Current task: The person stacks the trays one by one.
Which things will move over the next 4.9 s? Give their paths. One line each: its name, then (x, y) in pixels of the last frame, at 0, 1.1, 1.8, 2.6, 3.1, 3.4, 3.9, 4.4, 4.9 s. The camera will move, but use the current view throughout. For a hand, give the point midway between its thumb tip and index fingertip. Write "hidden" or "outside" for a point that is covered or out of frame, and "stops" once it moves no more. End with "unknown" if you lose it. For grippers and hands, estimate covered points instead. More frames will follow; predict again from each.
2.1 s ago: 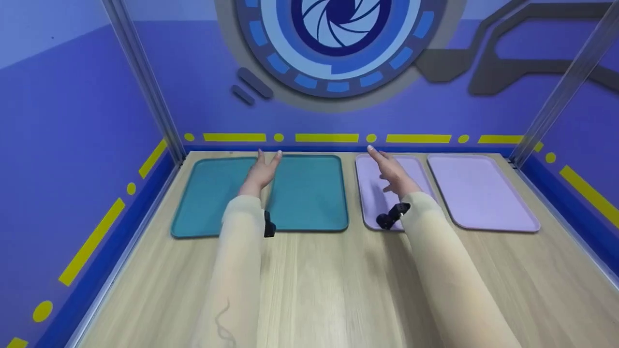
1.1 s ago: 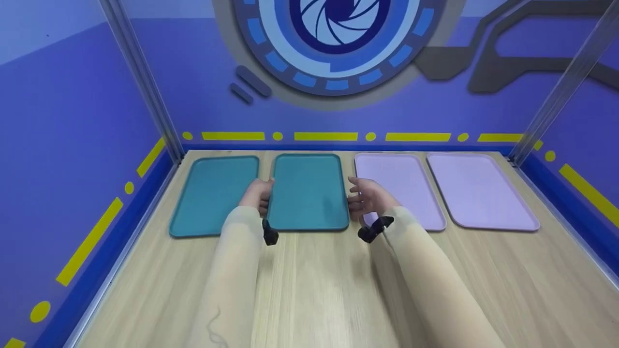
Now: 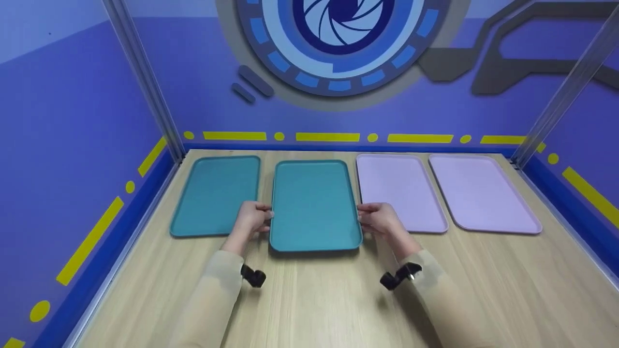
teal tray: (313, 204) (314, 224) stops
left hand: (276, 212) (276, 231) (276, 231) (304, 206) (348, 202) (363, 203) (374, 210) (367, 209) (365, 215)
right hand: (360, 217) (361, 240) (362, 239) (395, 213) (427, 195) (438, 198) (438, 204) (445, 210) (444, 215)

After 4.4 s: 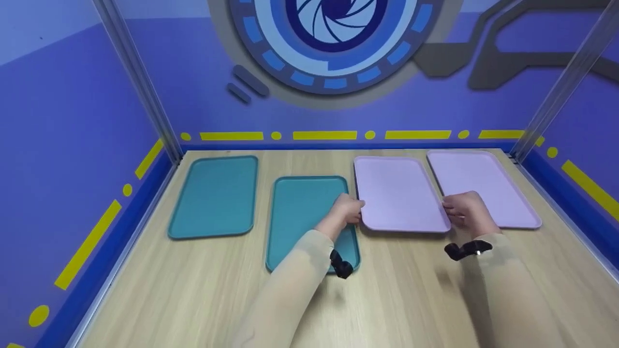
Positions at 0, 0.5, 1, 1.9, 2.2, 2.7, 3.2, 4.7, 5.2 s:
lilac tray: (398, 192) (398, 200) (394, 196) (331, 205) (317, 210) (312, 217) (311, 219) stops
left hand: (364, 208) (363, 213) (356, 211) (294, 223) (279, 229) (275, 237) (274, 238) (273, 239) (245, 224)
right hand: (443, 207) (442, 211) (437, 209) (379, 217) (364, 223) (359, 229) (359, 231) (359, 233) (357, 210)

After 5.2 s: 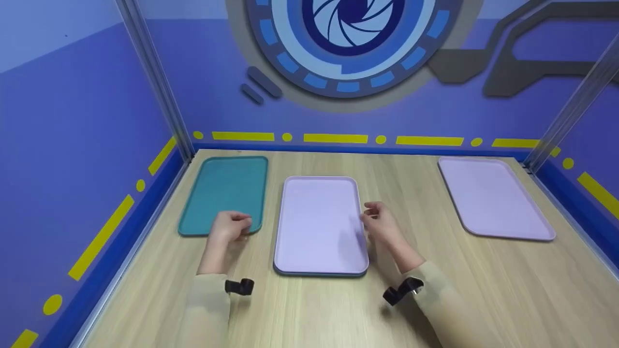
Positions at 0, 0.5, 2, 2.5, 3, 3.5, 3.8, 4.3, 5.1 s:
teal tray: (225, 194) (225, 194) (234, 200) (238, 205) (246, 199) (279, 198) (296, 204) (314, 214) (320, 221)
left hand: (254, 223) (203, 209) (192, 216) (200, 223) (209, 218) (240, 214) (256, 219) (274, 227) (281, 233)
right hand: (366, 214) (311, 207) (279, 204) (284, 212) (295, 209) (328, 211) (346, 221) (363, 236) (368, 242)

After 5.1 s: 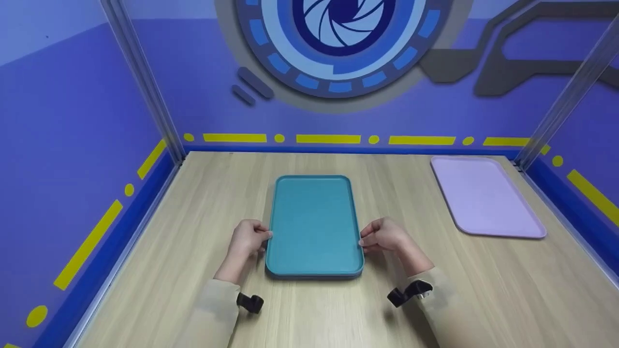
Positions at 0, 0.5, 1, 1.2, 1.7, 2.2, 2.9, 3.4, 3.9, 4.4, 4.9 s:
lilac tray: (485, 195) (485, 195) (485, 195) (485, 195) (485, 195) (485, 195) (480, 198) (456, 207) (432, 220) (423, 225) (422, 226)
left hand: (274, 236) (275, 236) (275, 230) (275, 231) (275, 231) (275, 231) (276, 231) (275, 231) (276, 231) (276, 231) (288, 216)
right hand: (362, 244) (363, 244) (363, 243) (368, 231) (424, 200) (451, 212) (438, 222) (415, 236) (391, 255) (383, 263) (417, 237)

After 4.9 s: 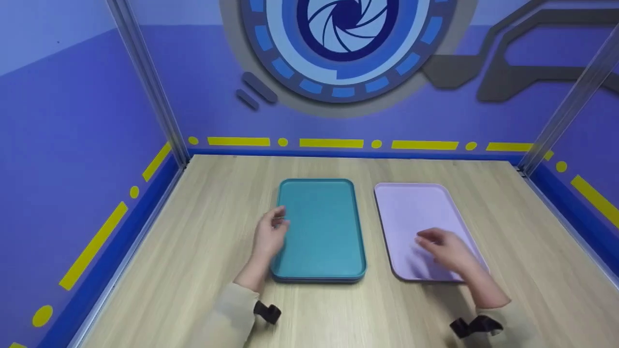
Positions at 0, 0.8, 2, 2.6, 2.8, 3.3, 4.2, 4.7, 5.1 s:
lilac tray: (425, 230) (425, 230) (429, 235) (419, 226) (407, 220) (370, 214) (326, 214) (321, 221) (319, 223)
left hand: (291, 219) (385, 232) (390, 243) (376, 235) (365, 231) (327, 227) (285, 229) (279, 237) (277, 238)

